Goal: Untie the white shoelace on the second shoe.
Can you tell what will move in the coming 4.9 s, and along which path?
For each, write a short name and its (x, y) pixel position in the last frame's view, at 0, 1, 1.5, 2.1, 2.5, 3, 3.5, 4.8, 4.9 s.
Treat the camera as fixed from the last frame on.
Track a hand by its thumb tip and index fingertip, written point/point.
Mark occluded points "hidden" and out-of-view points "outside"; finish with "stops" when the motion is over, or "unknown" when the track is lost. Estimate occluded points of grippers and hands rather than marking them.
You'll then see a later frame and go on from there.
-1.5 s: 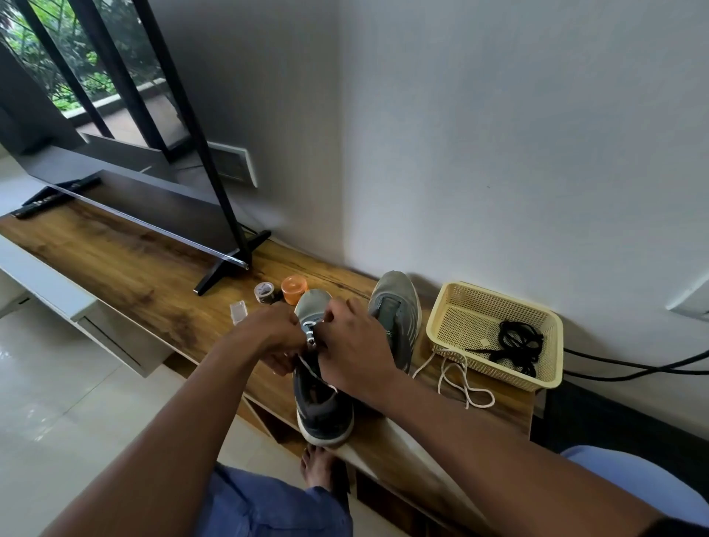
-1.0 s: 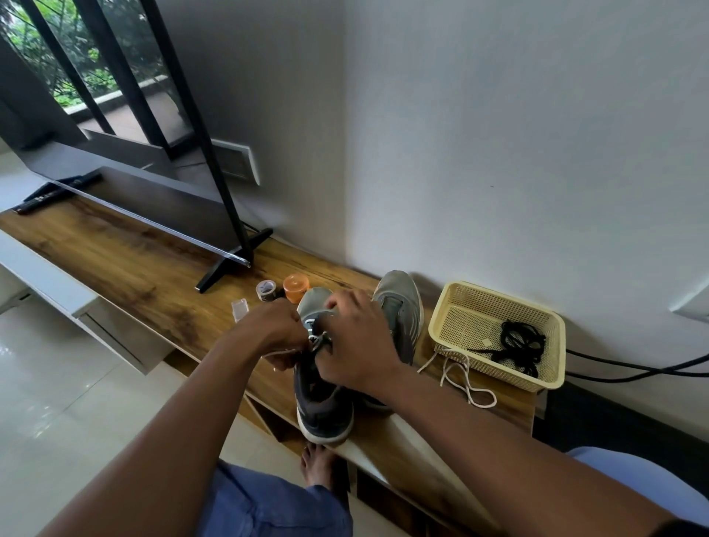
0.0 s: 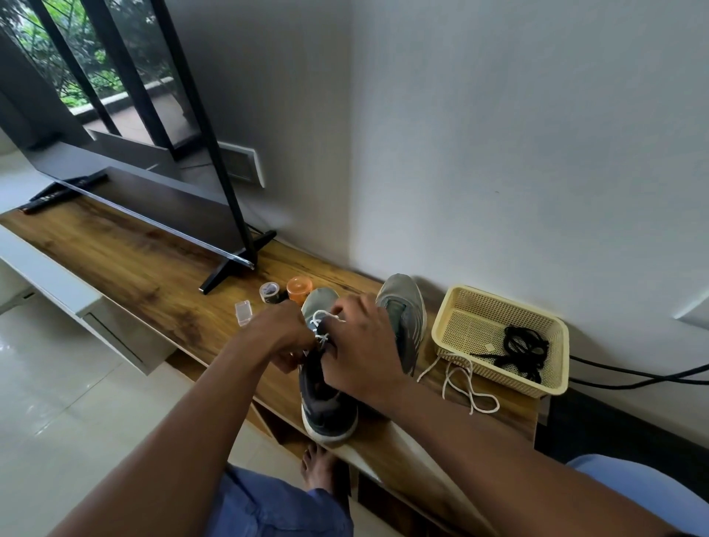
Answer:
white shoelace: (319, 326) (327, 322) (344, 331) (329, 329) (337, 331) (327, 331) (339, 329) (321, 333) (321, 334)
left hand: (308, 345)/(304, 346) (315, 334)/(311, 343) (329, 340)/(334, 330) (312, 329)/(314, 326) (335, 340)/(334, 330) (304, 318)/(316, 305) (326, 324)/(325, 319) (301, 308)/(295, 308) (309, 318)/(316, 309)
right hand: (334, 345)/(329, 331) (341, 346)/(336, 334) (394, 299)/(393, 292) (344, 335)/(354, 341) (346, 336)/(356, 343) (349, 339)/(356, 347) (350, 342)/(354, 350) (352, 337)/(354, 339) (352, 337)/(355, 339)

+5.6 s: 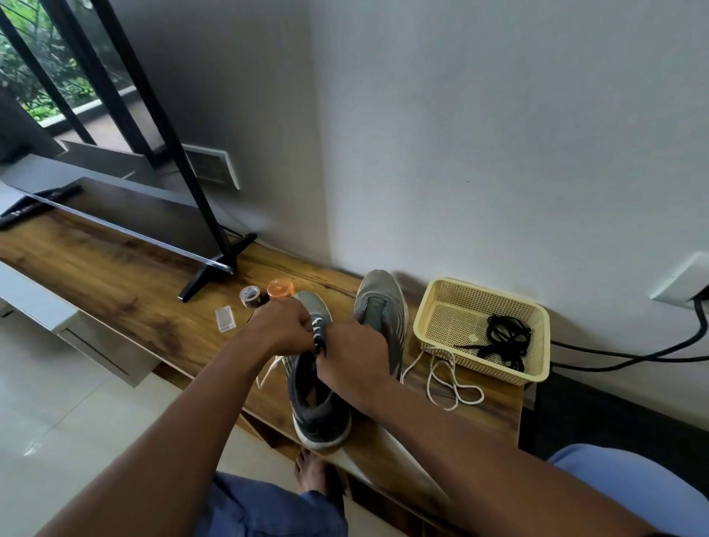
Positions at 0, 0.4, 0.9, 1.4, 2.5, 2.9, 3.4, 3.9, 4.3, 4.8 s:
white shoelace: (318, 330) (318, 327) (317, 328) (315, 328) (274, 402) (304, 329) (303, 333) (299, 334) (299, 335) (309, 336)
left hand: (307, 342)/(302, 343) (305, 339)/(306, 342) (302, 345)/(305, 350) (305, 338)/(302, 345) (291, 351)/(290, 348) (290, 347)/(288, 347) (287, 347)/(288, 349) (289, 348)/(289, 349) (288, 351)/(288, 353) (298, 348)/(289, 350)
right hand: (325, 348)/(327, 353) (326, 346)/(325, 354) (323, 354)/(325, 356) (321, 351)/(324, 356) (306, 346)/(302, 337) (331, 318)/(329, 320) (321, 331)/(320, 333) (315, 348)/(314, 343) (311, 353)/(311, 344) (312, 347)/(318, 343)

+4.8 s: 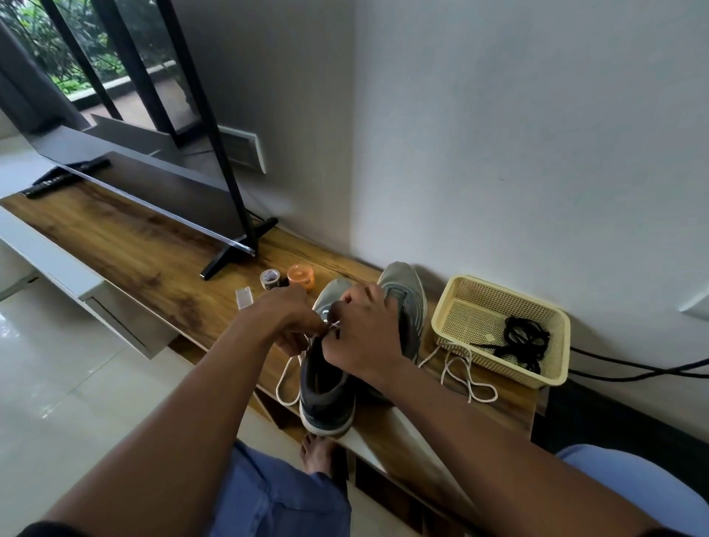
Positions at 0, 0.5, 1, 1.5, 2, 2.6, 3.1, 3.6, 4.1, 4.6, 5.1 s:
white shoelace: (330, 321) (328, 316) (336, 316) (346, 318) (333, 321) (332, 324) (334, 322) (317, 326) (332, 323) (337, 324) (316, 327)
left hand: (317, 333)/(308, 334) (318, 334)/(314, 333) (320, 327)/(313, 323) (330, 323)/(337, 318) (316, 313)/(318, 312) (319, 322)/(320, 322) (326, 320)/(334, 308) (292, 296)/(282, 299) (313, 316)/(313, 316) (324, 319)/(319, 318) (298, 312)/(294, 314)
right hand: (333, 332)/(338, 329) (335, 336)/(337, 335) (357, 288)/(356, 297) (369, 297)/(367, 279) (339, 345)/(355, 339) (345, 334)/(351, 331) (347, 333)/(354, 335) (346, 333)/(353, 330) (345, 329)/(352, 326) (348, 330)/(353, 327) (342, 334)/(355, 335)

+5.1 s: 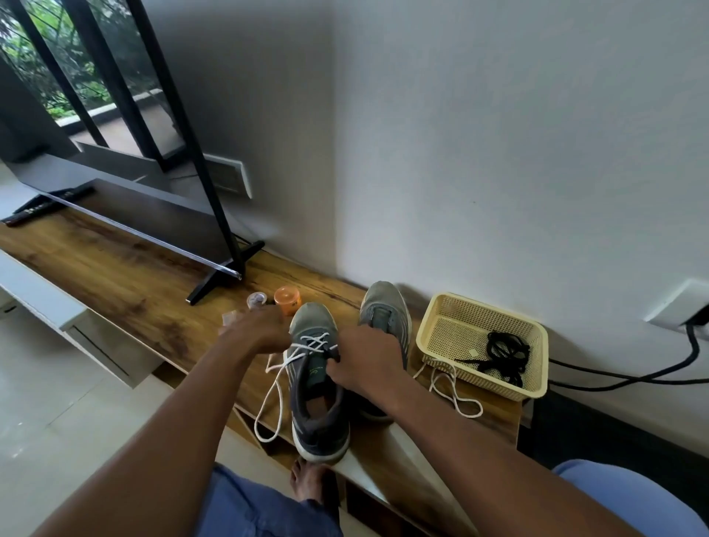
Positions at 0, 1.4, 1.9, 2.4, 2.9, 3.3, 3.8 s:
white shoelace: (304, 349) (300, 360) (300, 351) (266, 415) (321, 332) (310, 341) (313, 338)
left hand: (285, 335)/(281, 336) (293, 359)/(305, 363) (274, 329)/(261, 324) (299, 353)/(300, 356) (303, 353)/(301, 358) (293, 353)/(294, 358) (294, 356)/(297, 357)
right hand: (328, 355)/(342, 356) (336, 355)/(335, 355) (336, 353)/(335, 342) (314, 351)/(316, 351) (323, 356)/(321, 349) (319, 358)/(320, 346) (319, 364)/(324, 356)

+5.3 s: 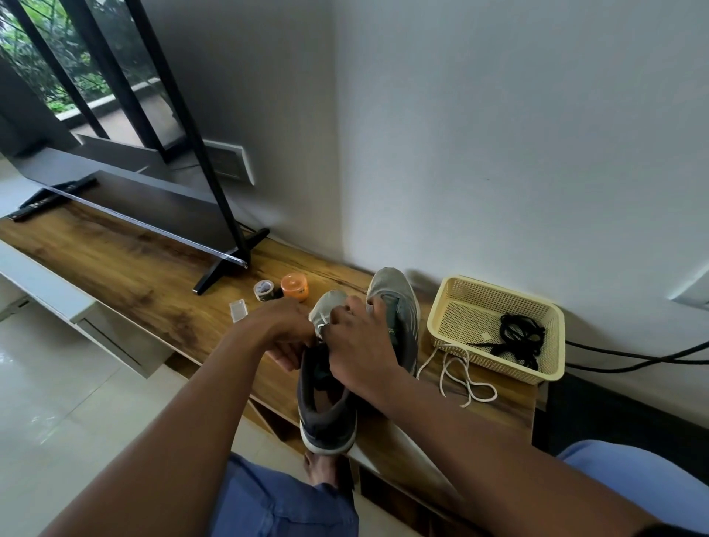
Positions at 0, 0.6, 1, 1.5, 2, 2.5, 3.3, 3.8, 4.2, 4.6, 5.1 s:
white shoelace: (320, 326) (336, 320) (324, 330) (324, 330) (329, 331) (337, 331) (332, 334) (313, 335) (319, 337) (317, 334) (332, 335)
left hand: (310, 342)/(309, 344) (309, 344)/(303, 346) (313, 342)/(305, 340) (311, 339)/(309, 341) (309, 340)/(307, 336) (326, 327)/(333, 323) (324, 336)/(326, 327) (301, 310)/(305, 309) (311, 324)/(310, 320) (299, 311)/(297, 304) (327, 339)/(323, 334)
right hand: (337, 351)/(330, 335) (359, 304)/(362, 299) (341, 326)/(338, 299) (331, 346)/(336, 340) (347, 310)/(352, 305) (340, 320)/(353, 323) (349, 344)/(357, 347) (346, 343)/(358, 347) (344, 335)/(358, 341) (345, 339)/(359, 345) (350, 341)/(359, 346)

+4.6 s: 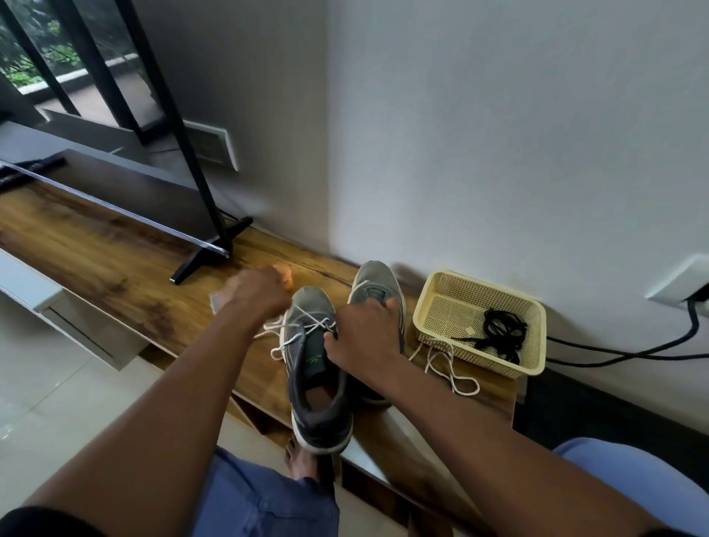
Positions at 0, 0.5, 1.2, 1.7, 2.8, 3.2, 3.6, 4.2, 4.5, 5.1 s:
white shoelace: (301, 327) (317, 328) (318, 328) (283, 342) (302, 320) (319, 316) (306, 325) (312, 312) (319, 320) (323, 309)
left hand: (283, 303)/(281, 296) (311, 332)/(307, 327) (316, 331)/(309, 323) (296, 329)/(295, 329) (297, 340)/(296, 343) (296, 340)/(292, 340) (295, 342)/(294, 340) (297, 341)/(298, 343) stops
right hand: (330, 332)/(344, 339) (335, 335)/(344, 340) (335, 333)/(343, 338) (326, 337)/(343, 341) (311, 337)/(314, 334) (341, 301)/(340, 297) (321, 333)/(325, 327) (314, 344)/(322, 334) (340, 307)/(340, 305) (346, 292)/(345, 295)

